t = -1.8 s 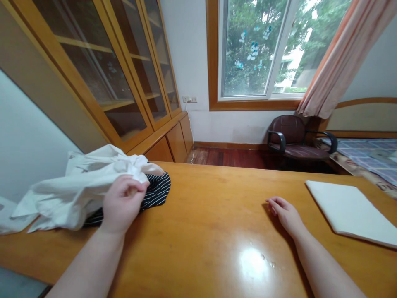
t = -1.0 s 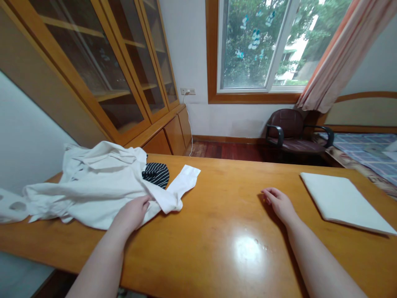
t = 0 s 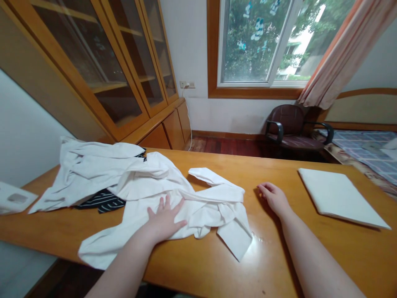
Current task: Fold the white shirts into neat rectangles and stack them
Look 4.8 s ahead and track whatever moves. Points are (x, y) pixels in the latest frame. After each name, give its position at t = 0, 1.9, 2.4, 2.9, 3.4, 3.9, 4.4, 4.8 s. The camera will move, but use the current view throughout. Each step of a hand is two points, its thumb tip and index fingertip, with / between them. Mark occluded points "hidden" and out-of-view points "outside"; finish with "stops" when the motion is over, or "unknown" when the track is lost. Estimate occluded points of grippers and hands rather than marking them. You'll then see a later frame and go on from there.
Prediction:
white button-up shirt: (166, 203) (223, 194) (214, 193) (202, 189) (212, 190) (223, 205) (223, 213) (233, 199)
left hand: (183, 218)/(179, 198) (221, 189)/(220, 189) unknown
right hand: (258, 185)/(258, 190) (297, 179)/(278, 175) (249, 200)/(248, 180) (253, 193)/(255, 181) (249, 197)/(245, 188) (258, 190)/(254, 184) (244, 209)/(237, 204) (253, 191)/(252, 190)

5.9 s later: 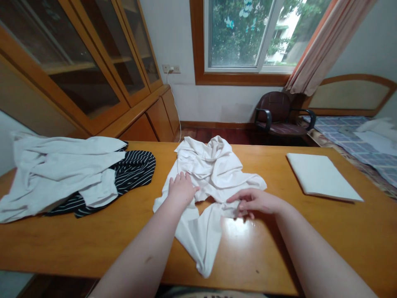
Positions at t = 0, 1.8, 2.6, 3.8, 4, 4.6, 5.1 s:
white button-up shirt: (210, 182) (218, 191) (212, 193) (221, 197) (223, 200) (221, 202) (220, 206)
left hand: (198, 185)/(189, 173) (206, 206)/(201, 169) (187, 183)/(194, 173) (207, 194)/(212, 184) (207, 207)/(220, 196) (193, 200)/(201, 202) (197, 179)/(196, 172)
right hand: (238, 203)/(229, 198) (243, 180)/(255, 161) (243, 199)/(238, 203) (245, 188)/(255, 195) (248, 180)/(251, 181) (276, 165)/(273, 165) (252, 175)/(253, 163)

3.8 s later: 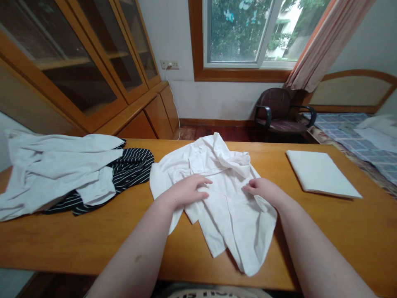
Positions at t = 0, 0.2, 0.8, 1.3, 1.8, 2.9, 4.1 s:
white button-up shirt: (220, 195) (222, 197) (220, 200) (218, 204) (218, 209) (219, 212) (220, 215)
left hand: (206, 192)/(211, 182) (206, 205)/(218, 194) (192, 198)/(199, 199) (196, 176)/(194, 170) (192, 177)/(197, 168) (195, 171)/(192, 159) (193, 171)/(195, 170)
right hand: (244, 185)/(254, 193) (247, 177)/(250, 179) (276, 162)/(272, 163) (251, 173)/(253, 160) (255, 169)/(257, 174) (240, 184)/(247, 191) (253, 173)/(254, 176)

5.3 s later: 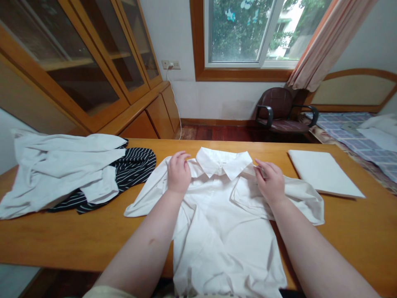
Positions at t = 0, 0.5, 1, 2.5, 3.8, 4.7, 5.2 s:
white button-up shirt: (222, 215) (222, 215) (223, 216) (224, 212) (225, 212) (223, 206) (222, 204)
left hand: (186, 163)/(191, 158) (199, 173)/(196, 166) (195, 171)/(194, 173) (191, 171)/(189, 170) (193, 176)/(197, 176) (190, 155)/(185, 147) (212, 189)/(207, 174)
right hand: (257, 169)/(254, 163) (246, 176)/(248, 171) (248, 175)/(252, 171) (249, 175)/(255, 170) (248, 176)/(255, 169) (246, 176)/(251, 167) (238, 185)/(244, 171)

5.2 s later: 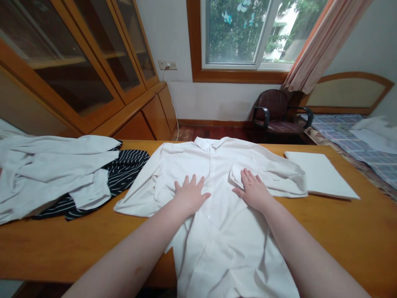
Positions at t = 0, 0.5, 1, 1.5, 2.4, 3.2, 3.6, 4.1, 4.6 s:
white button-up shirt: (218, 207) (217, 199) (216, 188) (216, 191) (219, 184) (221, 190) (221, 193) (220, 196) (221, 197)
left hand: (209, 192)/(203, 177) (207, 176)/(200, 161) (205, 164)/(203, 154) (190, 189)/(186, 174) (193, 180)/(190, 163) (184, 208)/(187, 188) unknown
right hand: (235, 188)/(241, 173) (237, 185)/(238, 182) (238, 179)/(242, 167) (242, 178)/(248, 167) (246, 177)/(253, 165) (257, 181)/(263, 169) (233, 170)/(237, 158) (227, 174)/(231, 162) (226, 175)/(233, 160)

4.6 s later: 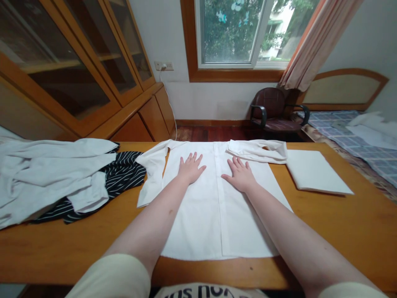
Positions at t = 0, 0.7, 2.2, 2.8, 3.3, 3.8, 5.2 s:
white button-up shirt: (218, 197) (218, 207) stops
left hand: (205, 167)/(202, 156) (205, 182)/(200, 167) (203, 180)/(200, 167) (202, 180)/(200, 168) (192, 178)/(192, 171) (161, 177)/(155, 175) (184, 176)/(184, 159)
right hand: (222, 175)/(229, 160) (224, 191)/(231, 173) (220, 179)/(227, 166) (230, 174)/(226, 174) (233, 171)/(233, 166) (221, 179)/(220, 169) (222, 178)/(221, 170)

